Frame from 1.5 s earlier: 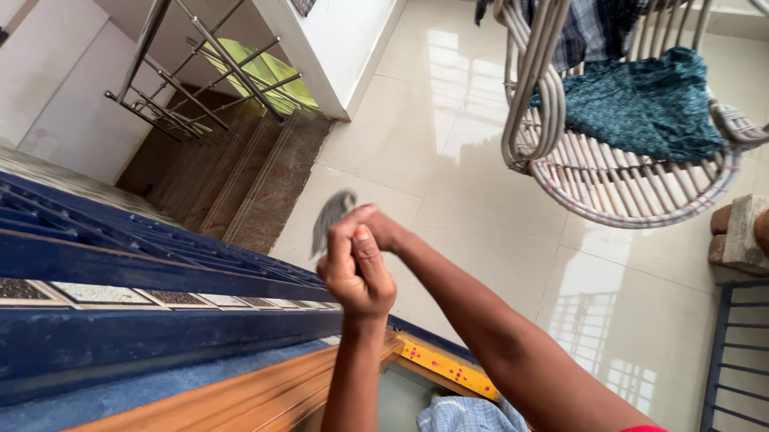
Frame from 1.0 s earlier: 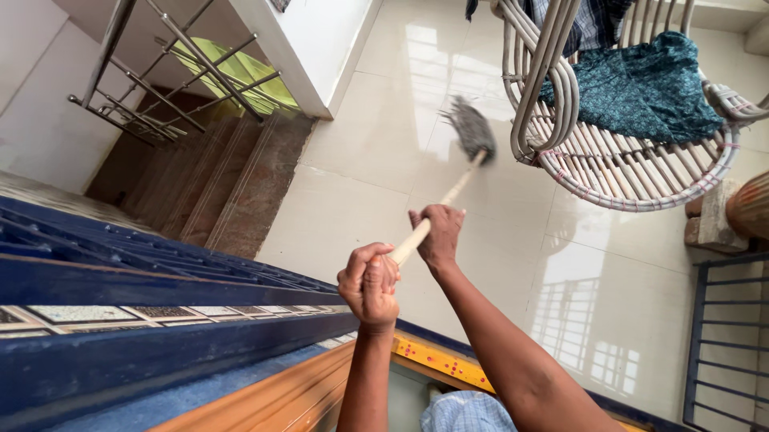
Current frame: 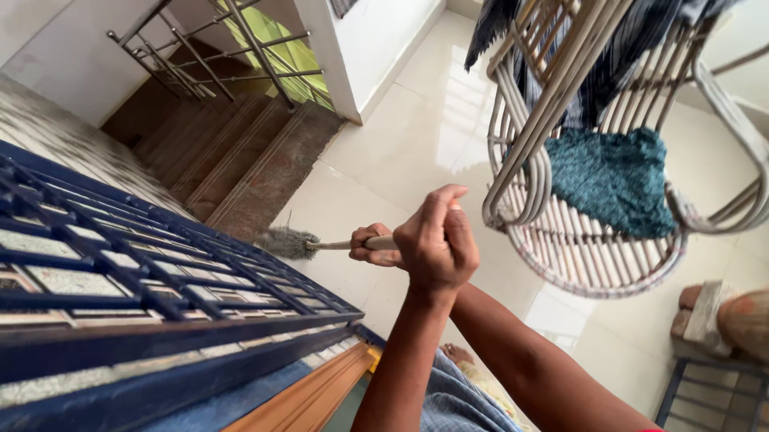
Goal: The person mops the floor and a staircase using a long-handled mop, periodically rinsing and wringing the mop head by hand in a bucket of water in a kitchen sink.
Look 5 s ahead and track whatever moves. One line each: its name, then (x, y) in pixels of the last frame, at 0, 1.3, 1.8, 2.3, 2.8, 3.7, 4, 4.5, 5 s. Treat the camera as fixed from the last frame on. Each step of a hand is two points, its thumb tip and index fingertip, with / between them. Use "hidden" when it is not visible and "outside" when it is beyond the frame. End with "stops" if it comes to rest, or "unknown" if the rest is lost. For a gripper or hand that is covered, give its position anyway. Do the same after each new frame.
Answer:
long-handled grey string mop: (342, 245) (332, 124) (281, 148) (465, 70) (460, 69) (441, 1) (435, 39) outside outside
left hand: (449, 205)/(458, 187) (387, 70)/(402, 74) (353, 40)/(364, 33) (432, 34)/(442, 32) (411, 35)/(422, 37) outside outside outside outside
right hand: (373, 254)/(368, 245) (345, 159)/(348, 162) (315, 153)/(326, 159) (429, 112)/(433, 112) (428, 108)/(439, 112) (421, 58)/(426, 63) (449, 72)/(453, 78) (404, 28)/(413, 34) (370, 17)/(380, 13)

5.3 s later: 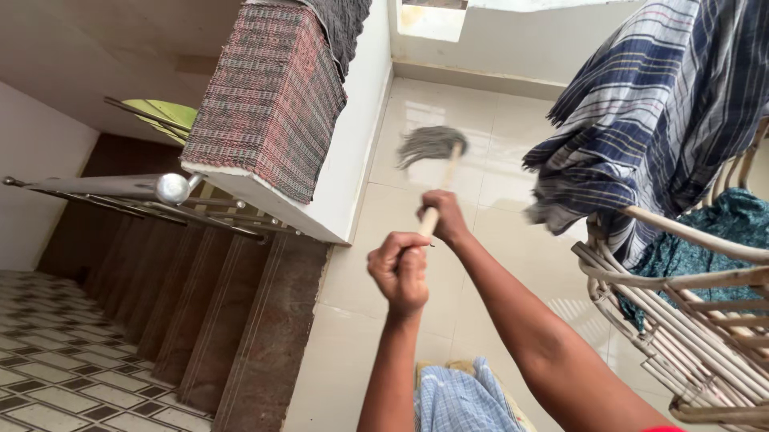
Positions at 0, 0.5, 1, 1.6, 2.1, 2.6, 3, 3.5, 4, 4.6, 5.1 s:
long-handled grey string mop: (447, 180) (456, 234) (404, 157) (444, 160) (473, 211) (378, 168) (386, 162) (440, 215) (429, 187) (367, 159) hidden
left hand: (410, 244)/(424, 242) (401, 207)/(414, 215) (407, 236)/(415, 239) (409, 216)/(424, 219) (427, 191)/(442, 198) (341, 243)/(347, 243) (349, 222)/(360, 226) (381, 194)/(395, 205) (391, 205)/(389, 227) (346, 181)/(350, 217) (396, 142)/(377, 179)
right hand: (418, 216)/(430, 215) (473, 220)/(478, 232) (397, 195)/(407, 195) (433, 188)/(439, 190) (489, 201)/(493, 207) (365, 197)/(374, 198) (373, 193)/(382, 193) (446, 200)/(459, 213) (424, 176)/(432, 182) (348, 195)/(368, 197) (371, 170)/(369, 164)

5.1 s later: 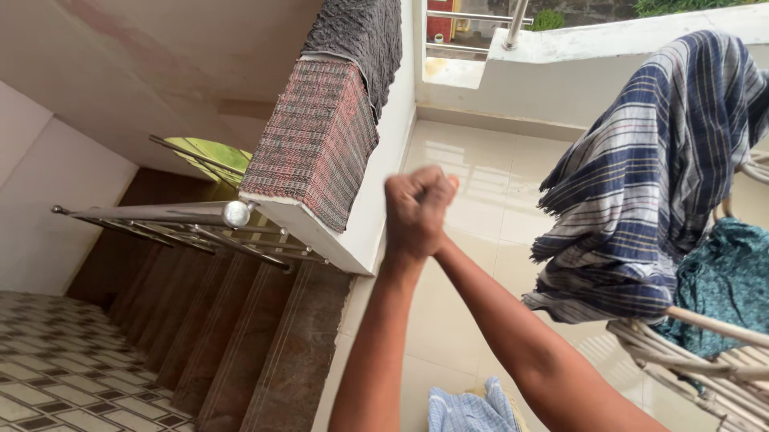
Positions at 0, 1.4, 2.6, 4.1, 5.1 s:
long-handled grey string mop: hidden hidden (429, 92) (472, 125) (515, 121)
left hand: (447, 177)/(429, 208) (469, 27)/(447, 70) (466, 109)/(454, 122) (455, 151)/(437, 156) (461, 80)/(449, 100)
right hand: (407, 203)/(405, 198) (424, 127)/(413, 126) (444, 125)/(437, 125) (442, 153)/(453, 165) (452, 134)/(467, 142)

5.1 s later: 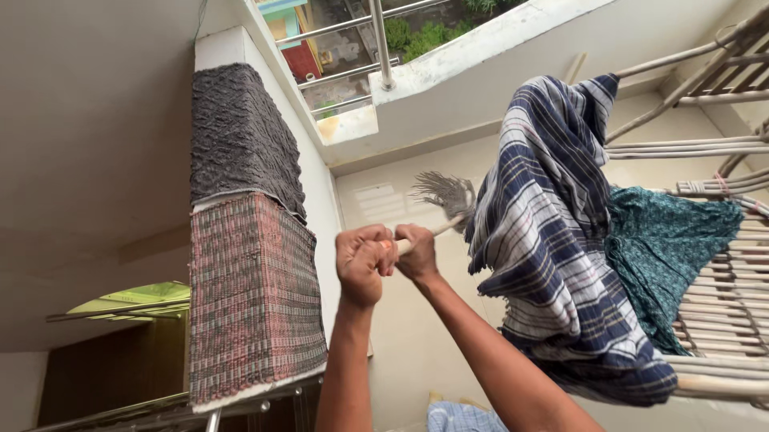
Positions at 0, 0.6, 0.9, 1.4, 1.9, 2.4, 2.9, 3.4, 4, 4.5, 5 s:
long-handled grey string mop: (440, 229) (386, 322) (421, 284) (368, 390) (406, 354) outside outside outside outside outside outside
left hand: (381, 242)/(379, 265) (386, 229)/(375, 260) (390, 256)/(389, 278) (368, 291)/(361, 315) (374, 328)/(368, 354) outside outside outside outside outside outside
right hand: (384, 243)/(400, 244) (365, 264)/(368, 257) (403, 273)/(415, 276) (332, 312)/(341, 302) (383, 340)/(401, 341) (381, 428)/(410, 417) outside outside outside outside outside

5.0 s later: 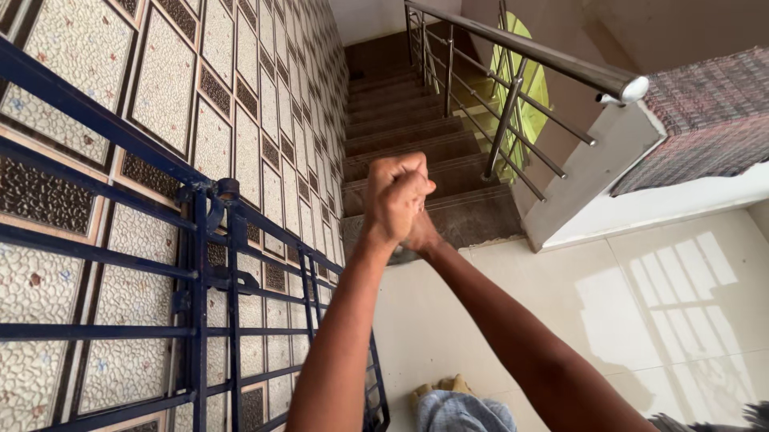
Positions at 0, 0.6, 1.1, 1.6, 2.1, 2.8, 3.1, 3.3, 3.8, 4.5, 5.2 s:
long-handled grey string mop: (401, 253) (428, 186) (350, 169) (428, 149) (510, 128) (466, 123) (451, 122) (456, 110) (467, 77) outside (485, 6)
left hand: (421, 181)/(406, 200) (422, 132)/(409, 151) (422, 96)/(404, 110) (477, 35)/(460, 54) (548, 10)/(532, 33) (486, 47)/(473, 57) (460, 29)/(450, 42) (477, 13)/(469, 31) outside/(501, 14) outside outside/(520, 4)
right hand: (387, 217)/(391, 212) (417, 199)/(419, 198) (361, 171)/(369, 168) (449, 120)/(443, 109) (503, 124)/(503, 103) (452, 120)/(453, 109) (440, 116)/(442, 115) (456, 97)/(451, 97) (482, 85)/(479, 95) outside/(528, 8) (549, 7)/(523, 22)

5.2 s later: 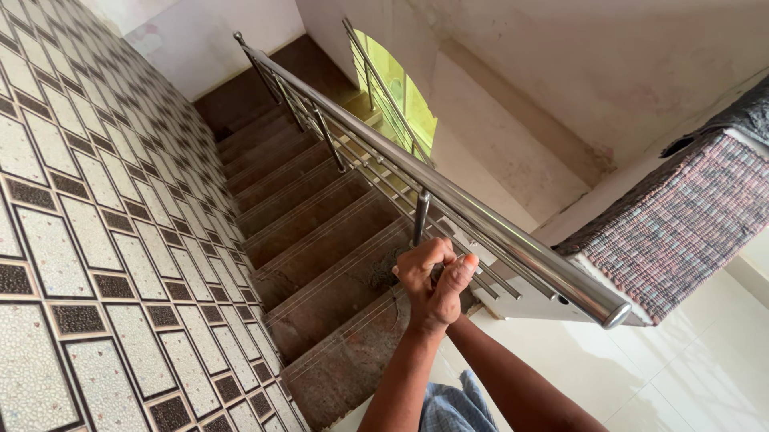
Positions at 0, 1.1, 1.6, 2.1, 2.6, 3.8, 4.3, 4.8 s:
long-handled grey string mop: (389, 275) (402, 308) (406, 344) (375, 361) (321, 374) (331, 241) hidden hidden
left hand: (467, 256)/(443, 277) (484, 282)/(462, 299) (500, 366)/(467, 370) (449, 393)/(425, 394) (310, 414)/(301, 431) (315, 260)/(298, 273) (227, 257)/(226, 274) (213, 304)/(190, 319)
right hand: (473, 234)/(449, 269) (442, 273)/(439, 291) (420, 310)/(435, 320) (411, 317)/(404, 329) (300, 379)/(310, 386) (342, 236)/(346, 242) (250, 289)/(249, 271) (242, 318)/(241, 308)

